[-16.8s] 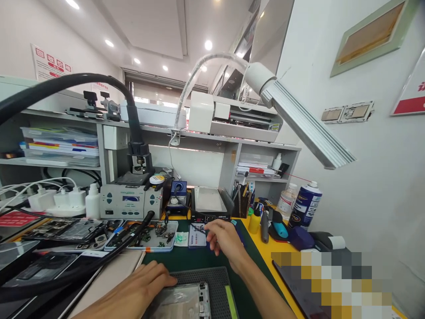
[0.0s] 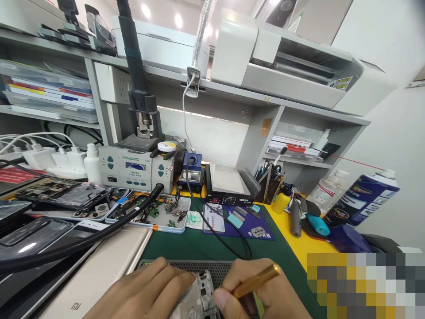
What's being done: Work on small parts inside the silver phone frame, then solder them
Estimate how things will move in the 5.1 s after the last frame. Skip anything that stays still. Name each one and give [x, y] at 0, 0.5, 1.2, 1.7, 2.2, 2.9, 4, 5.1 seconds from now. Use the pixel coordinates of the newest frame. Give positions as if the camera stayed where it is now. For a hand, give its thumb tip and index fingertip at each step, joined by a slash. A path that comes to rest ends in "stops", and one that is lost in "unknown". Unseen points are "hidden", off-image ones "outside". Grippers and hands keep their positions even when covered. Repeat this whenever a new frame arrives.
gold-handled precision knife: hidden hidden [217, 274] [190, 276] [216, 253] [183, 283] [211, 256] [211, 264]

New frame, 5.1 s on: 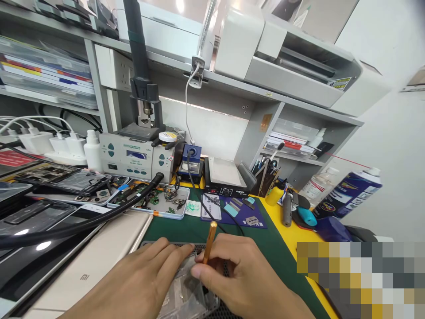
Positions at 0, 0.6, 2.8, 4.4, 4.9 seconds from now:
silver perforated tweezers: hidden hidden hidden [250, 192] [235, 229]
silver phone frame: [183, 292] [180, 292] [209, 290] stops
left hand: [165, 299]/[192, 253] [156, 307]/[184, 253] unknown
right hand: [191, 271]/[213, 282] [188, 276]/[210, 285] [265, 180]/[270, 181] [236, 197]/[244, 205] [208, 245]/[224, 249]

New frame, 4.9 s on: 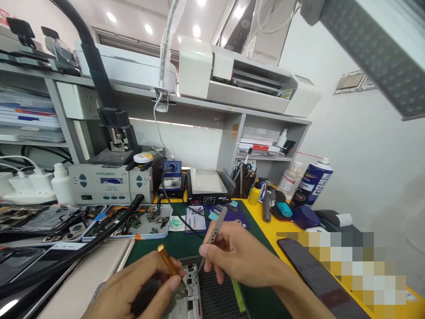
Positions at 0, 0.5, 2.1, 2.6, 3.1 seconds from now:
gold-handled precision knife: hidden hidden hidden [172, 235] [182, 243]
silver perforated tweezers: [213, 236] [206, 245] stops
right hand: [189, 257]/[205, 257] [189, 263]/[199, 269] [184, 272]/[199, 270] [187, 279]/[198, 271] [190, 273]/[199, 269]

